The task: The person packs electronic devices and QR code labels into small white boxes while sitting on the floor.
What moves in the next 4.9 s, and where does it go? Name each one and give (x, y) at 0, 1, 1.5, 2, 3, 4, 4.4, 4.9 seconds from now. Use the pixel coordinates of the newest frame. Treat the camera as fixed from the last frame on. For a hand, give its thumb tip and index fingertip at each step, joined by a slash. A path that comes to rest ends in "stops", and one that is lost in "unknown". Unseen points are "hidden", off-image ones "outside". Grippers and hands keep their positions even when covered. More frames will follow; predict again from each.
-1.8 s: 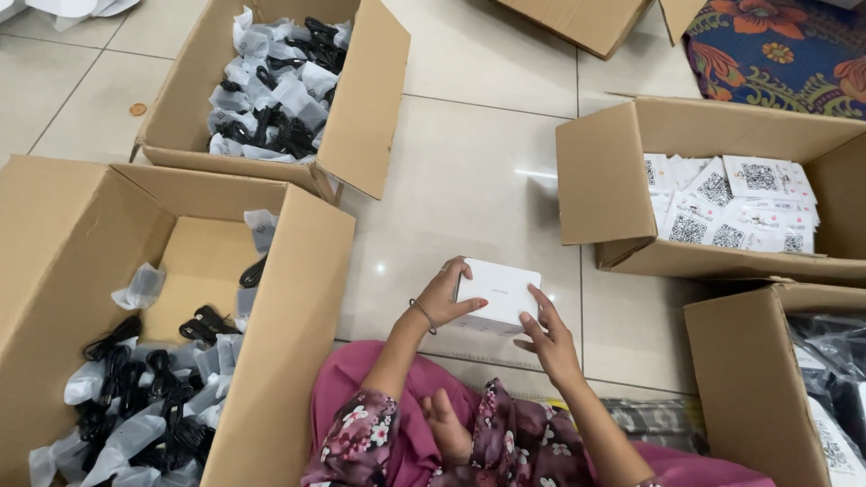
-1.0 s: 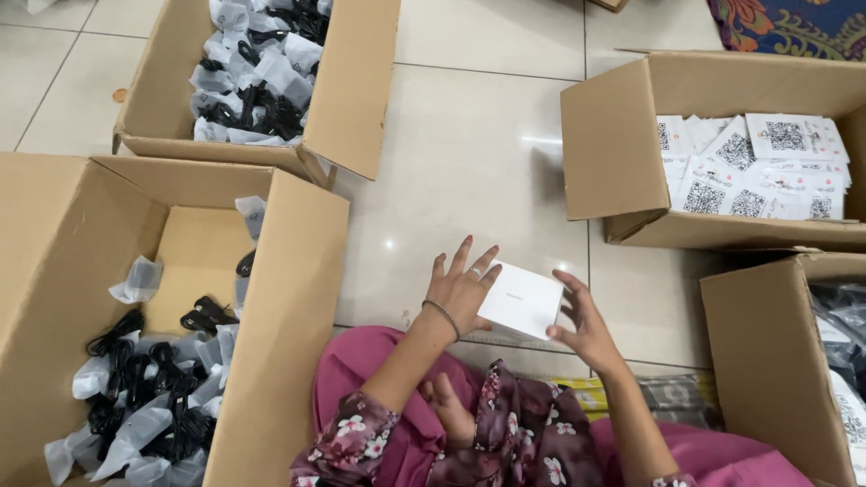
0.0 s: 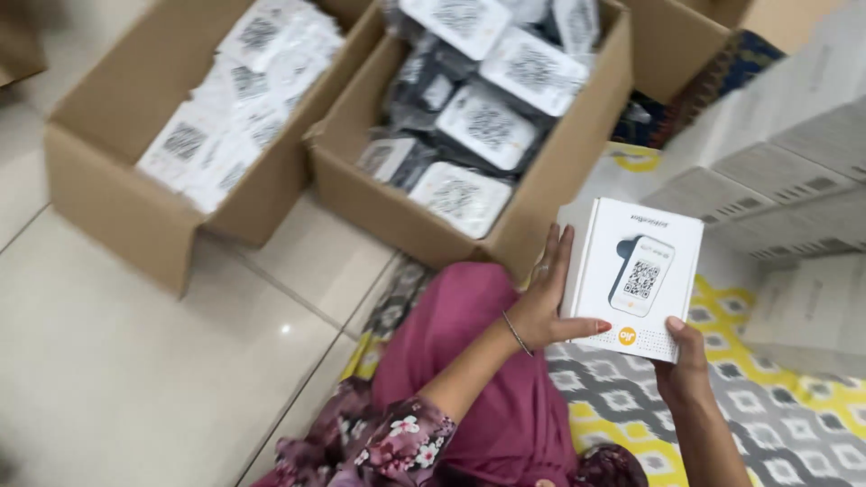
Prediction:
white product box: (633, 279) (768, 273) (749, 276) hidden hidden hidden hidden hidden
white product box: hidden hidden hidden outside outside (250, 331) (251, 328) (258, 340)
left hand: (602, 331)/(565, 229) (695, 327)/(716, 287) (618, 244)/(629, 227) (158, 432)/(21, 454) outside (268, 334)/(216, 322) (287, 352)/(201, 342) (214, 367)/(234, 355)
right hand: (676, 324)/(648, 306) (703, 320)/(741, 300) (625, 232)/(629, 202) (100, 440)/(92, 394) outside (323, 319)/(318, 307) (299, 284)/(304, 293) (300, 317)/(301, 301)

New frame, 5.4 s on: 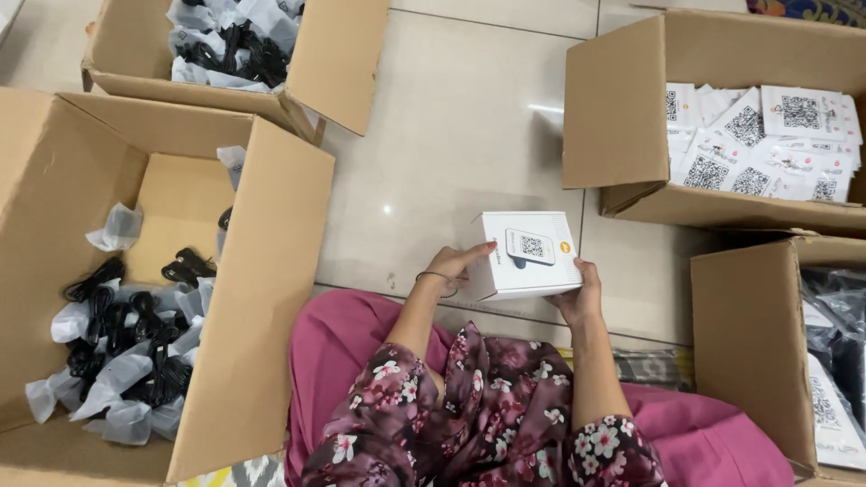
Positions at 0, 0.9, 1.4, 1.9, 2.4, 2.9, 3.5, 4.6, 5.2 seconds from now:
white product box: (525, 254) (493, 285) (472, 284) (479, 278) (477, 254) (477, 262) stops
plastic-wrapped QR speaker device: (819, 321) (819, 321) (819, 321) (819, 321) (819, 321) (812, 308) (785, 305) (589, 307) (583, 316)
left hand: (489, 246)/(479, 263) (522, 252)/(533, 249) (486, 289)/(491, 230) (456, 292)/(488, 229) (537, 285)/(540, 234) (799, 316)/(805, 310) (809, 307)/(825, 297) (598, 283)/(591, 285) (575, 278)/(583, 286)
right hand: (578, 260)/(562, 257) (566, 237)/(536, 223) (480, 312)/(507, 269) (495, 305)/(510, 254) (562, 283)/(580, 231) (819, 314)/(798, 317) (765, 308)/(761, 308) (608, 296)/(601, 292) (610, 278)/(615, 273)

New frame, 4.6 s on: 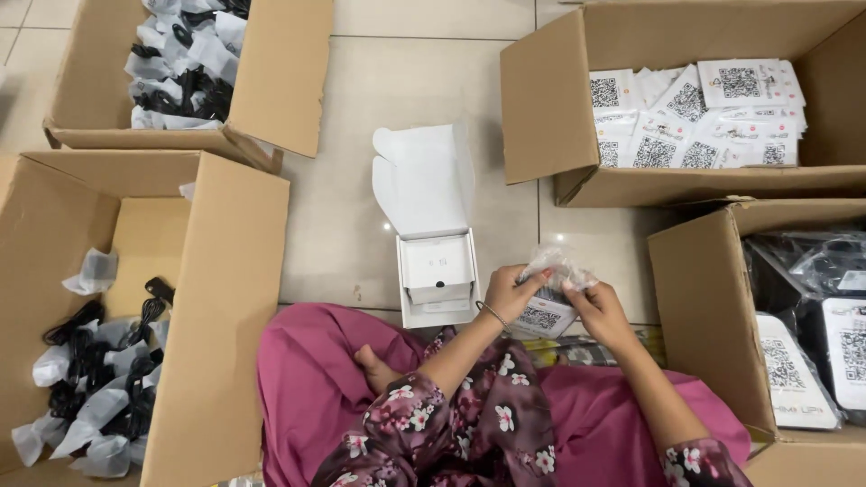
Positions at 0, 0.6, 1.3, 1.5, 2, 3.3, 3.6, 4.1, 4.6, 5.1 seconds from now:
white product box: (436, 268) (436, 268) (436, 268) (436, 268) (428, 254) (428, 233) (428, 233) (428, 233) (428, 233) (422, 252)
plastic-wrapped QR speaker device: (547, 300) (549, 311) (488, 289) (460, 291) (445, 274) (414, 289) (414, 289) (414, 289) hidden hidden
QR code label: hidden hidden hidden hidden hidden (617, 156) (616, 163) (627, 157) (452, 255) (419, 266)
left hand: (548, 276)/(545, 279) (534, 273)/(544, 280) (473, 243)/(474, 255) (443, 256)/(422, 268) (412, 251)/(400, 242) (612, 120)/(610, 114) (624, 120)/(617, 112) (631, 104)/(625, 101) (441, 236)/(425, 212) (408, 258)/(378, 229)
right hand: (564, 287)/(558, 284) (570, 270)/(573, 264) (514, 294)/(506, 288) (487, 283)/(475, 297) (463, 254)/(475, 261) (640, 146)/(644, 138) (609, 162)/(612, 151) (618, 122)/(623, 117) (481, 223)/(488, 201) (444, 234)/(457, 216)

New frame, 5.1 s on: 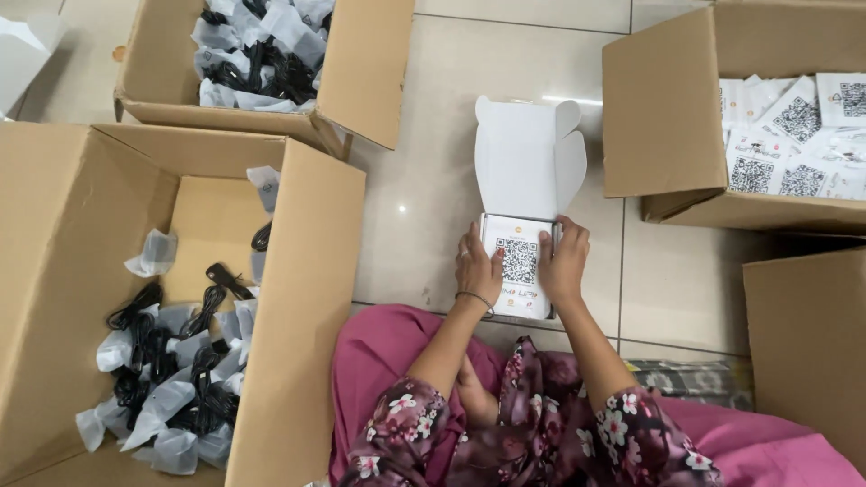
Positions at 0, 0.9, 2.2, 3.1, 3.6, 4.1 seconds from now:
white product box: (520, 250) (519, 247) (530, 265) (530, 258) (537, 232) (538, 242)
left hand: (499, 255)/(470, 223) (486, 217)/(487, 187) (501, 251)/(494, 218) (505, 264)/(501, 222) (465, 196)/(494, 174) (487, 215)/(489, 178)
right hand: (544, 234)/(560, 216) (581, 224)/(572, 185) (579, 263)/(569, 217) (559, 261)/(558, 248) (616, 222)/(598, 196) (593, 247)/(583, 208)

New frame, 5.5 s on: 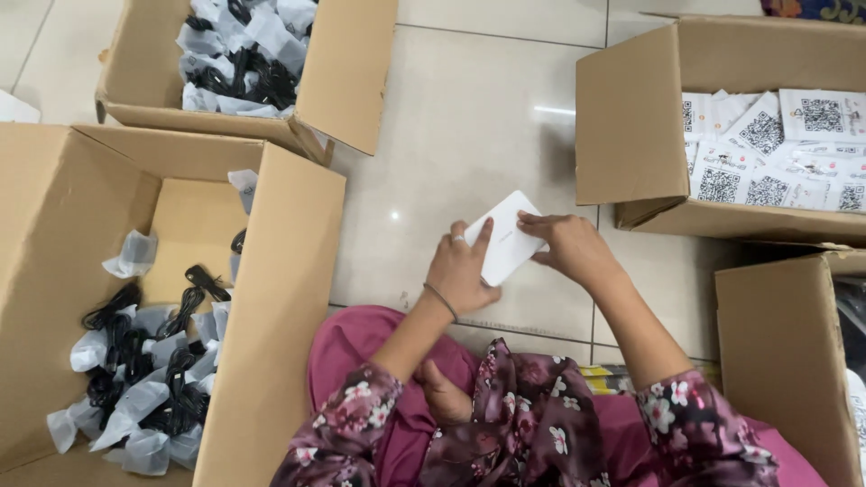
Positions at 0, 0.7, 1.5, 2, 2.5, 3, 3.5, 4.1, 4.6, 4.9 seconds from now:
white product box: (503, 241) (518, 278) (735, 336) outside outside outside hidden hidden hidden hidden
white product box: hidden hidden hidden hidden hidden hidden outside outside outside (547, 272)
left hand: (498, 292)/(487, 218) (488, 284)/(535, 244) (614, 379)/(639, 272) outside outside outside (475, 271)/(387, 206) outside outside (521, 309)/(466, 237)
right hand: (539, 250)/(522, 220) (502, 315)/(546, 248) (682, 400)/(679, 364) outside outside outside (482, 284)/(499, 226) outside outside/(300, 452) (595, 305)/(580, 276)

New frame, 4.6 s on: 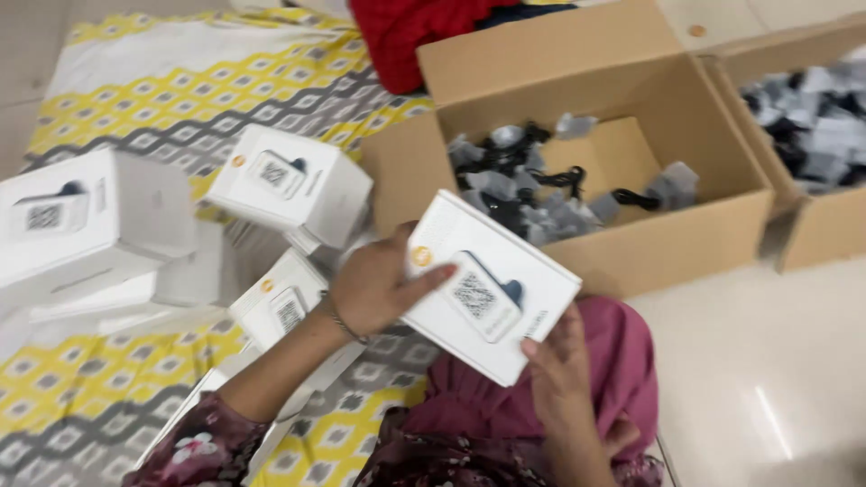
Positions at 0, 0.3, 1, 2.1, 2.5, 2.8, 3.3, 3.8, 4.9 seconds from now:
white product box: (480, 288) (814, 466) outside outside outside (769, 472) (763, 472) (751, 467) (754, 457)
left hand: (453, 276)/(424, 228) (784, 449)/(814, 368) (688, 469)/outside (828, 476)/(808, 471) outside (733, 472)/(804, 486) (680, 454)/(799, 459) (715, 432)/(805, 447) outside
right hand: (524, 344)/(554, 295) outside outside (729, 486)/outside outside/(753, 479) outside outside outside/(777, 486) outside

